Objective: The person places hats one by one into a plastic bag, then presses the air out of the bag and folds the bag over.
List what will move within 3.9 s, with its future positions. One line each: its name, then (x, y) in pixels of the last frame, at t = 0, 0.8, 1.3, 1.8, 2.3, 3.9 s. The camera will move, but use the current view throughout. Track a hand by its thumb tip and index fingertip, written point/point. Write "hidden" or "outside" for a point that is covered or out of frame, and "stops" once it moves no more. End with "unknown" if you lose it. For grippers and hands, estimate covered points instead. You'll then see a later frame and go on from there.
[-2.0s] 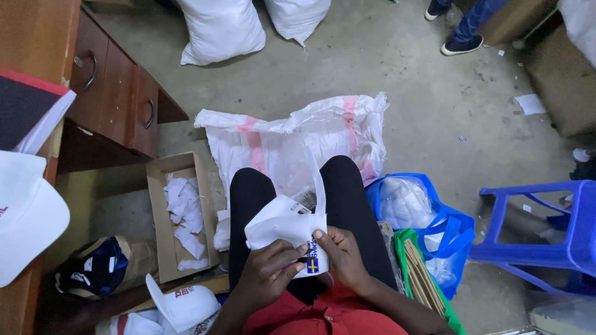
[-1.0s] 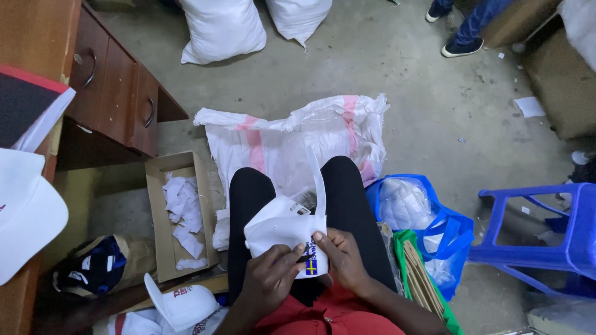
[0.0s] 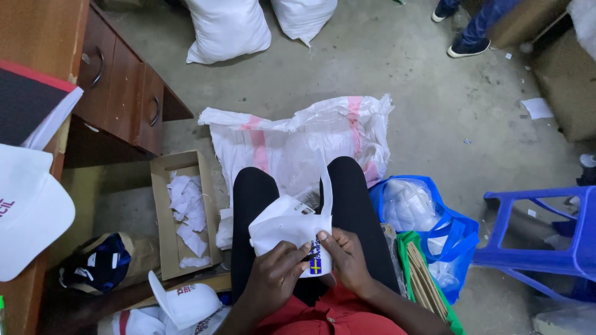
purple thread snips: (305, 258) (303, 256) (302, 254) (299, 253) (306, 258) (228, 224)
left hand: (305, 265)/(309, 247) (301, 263)/(304, 245) (303, 262)/(304, 245) (302, 260)/(302, 245) (305, 264)/(307, 247) (252, 224)/(240, 199)
right hand: (323, 235)/(315, 248) (320, 236)/(312, 250) (322, 234)/(313, 245) (324, 235)/(314, 248) (323, 235)/(314, 248) (322, 216)/(313, 224)

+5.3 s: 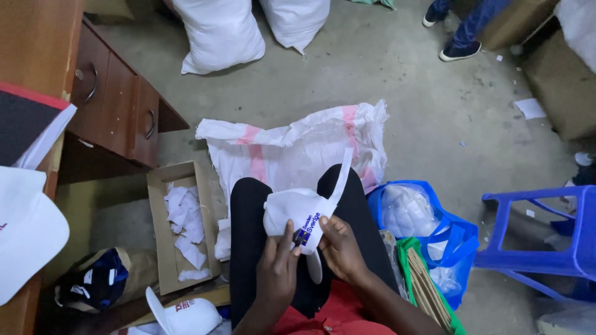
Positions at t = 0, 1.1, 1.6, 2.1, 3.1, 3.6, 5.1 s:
white cap with Swedish flag logo: (296, 218) (307, 211) (307, 212) (308, 211) (310, 208) (307, 209) (290, 232)
purple thread snips: (295, 243) (308, 247) (309, 247) (307, 245) (308, 242) (303, 245) (305, 255)
left hand: (298, 250)/(292, 222) (309, 259)/(302, 236) (309, 258)/(303, 235) (305, 255)/(301, 234) (308, 250)/(302, 233) (308, 254)/(298, 232) (305, 262)/(305, 240)
right hand: (324, 217)/(313, 222) (332, 225)/(323, 231) (332, 227)/(321, 231) (332, 228)/(320, 231) (333, 228)/(321, 228) (334, 227)/(321, 226) (320, 227)/(315, 231)

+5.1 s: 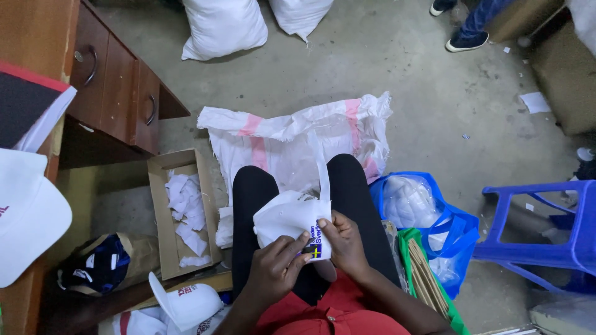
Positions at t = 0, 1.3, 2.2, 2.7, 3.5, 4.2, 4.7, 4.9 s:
white cap with Swedish flag logo: (292, 226) (290, 227) (286, 231) (285, 231) (283, 232) (274, 233) (278, 234) (303, 224)
purple thread snips: (306, 250) (300, 250) (296, 248) (295, 248) (295, 248) (223, 251) (170, 253) (22, 280)
left hand: (306, 257)/(307, 235) (300, 257)/(303, 237) (295, 256)/(295, 237) (293, 256)/(295, 238) (294, 255)/(297, 237) (250, 229)/(250, 204) (175, 240)/(165, 228) (49, 280)/(16, 279)
right hand: (321, 222)/(316, 226) (319, 225)/(314, 228) (312, 231)/(310, 238) (311, 232)/(311, 240) (311, 230)/(308, 236) (302, 228)/(291, 232) (302, 234)/(296, 226) (327, 216)/(323, 202)

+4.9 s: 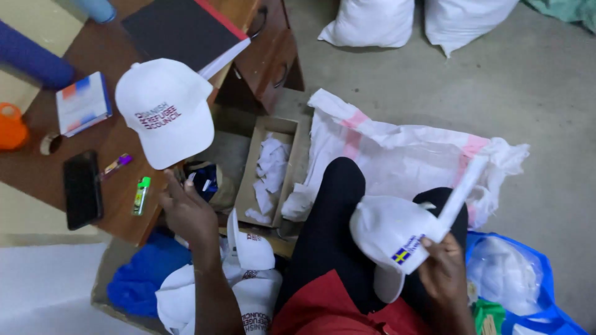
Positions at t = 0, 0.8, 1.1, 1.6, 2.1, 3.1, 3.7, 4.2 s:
white cap with Swedish flag logo: (393, 240) (387, 231) (387, 232) (393, 228) (387, 228) stops
green lighter: (142, 195) (156, 181) (313, 210) (385, 249) (387, 245) (392, 246) (393, 245) (388, 242)
left hand: (192, 185)/(175, 174) (157, 193)/(160, 191) (309, 216)/(312, 210) (384, 234)/(388, 258) (383, 234)/(384, 252) (389, 240)/(382, 253) (388, 239)/(382, 254) (384, 231)/(379, 249)
right hand: (424, 245)/(423, 229) (403, 261)/(413, 224) (398, 261)/(400, 231) (401, 265)/(402, 241) (396, 262)/(401, 233) (401, 261)/(412, 227) (403, 260)/(413, 226) (398, 262)/(407, 228)

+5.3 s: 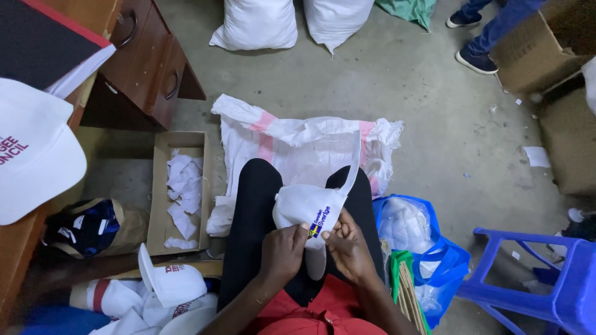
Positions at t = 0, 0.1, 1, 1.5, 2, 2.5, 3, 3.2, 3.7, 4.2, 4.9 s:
white cap with Swedish flag logo: (306, 214) (307, 214) (305, 223) (311, 221) (280, 225) (279, 233) (277, 233) (279, 236) (291, 214) (302, 202) (303, 201)
green lighter: hidden hidden (261, 217) outside outside stops
left hand: (305, 228)/(304, 243) (305, 230)/(302, 245) (244, 199)/(270, 217) (26, 253)/outside (157, 208)/(161, 193) (314, 228)/(323, 223) (288, 227)/(299, 225) (276, 230)/(285, 235) (296, 236)/(299, 230) (306, 229)/(297, 221) (296, 226)/(296, 227)
right hand: (324, 237)/(324, 205) (325, 234)/(324, 206) (327, 226)/(323, 220) (331, 204)/(325, 200) (295, 248)/(289, 216) (294, 272)/(281, 260) (295, 221)/(294, 237) (308, 222)/(302, 238) (311, 212)/(307, 202) (319, 215)/(309, 214) (315, 221)/(310, 218)

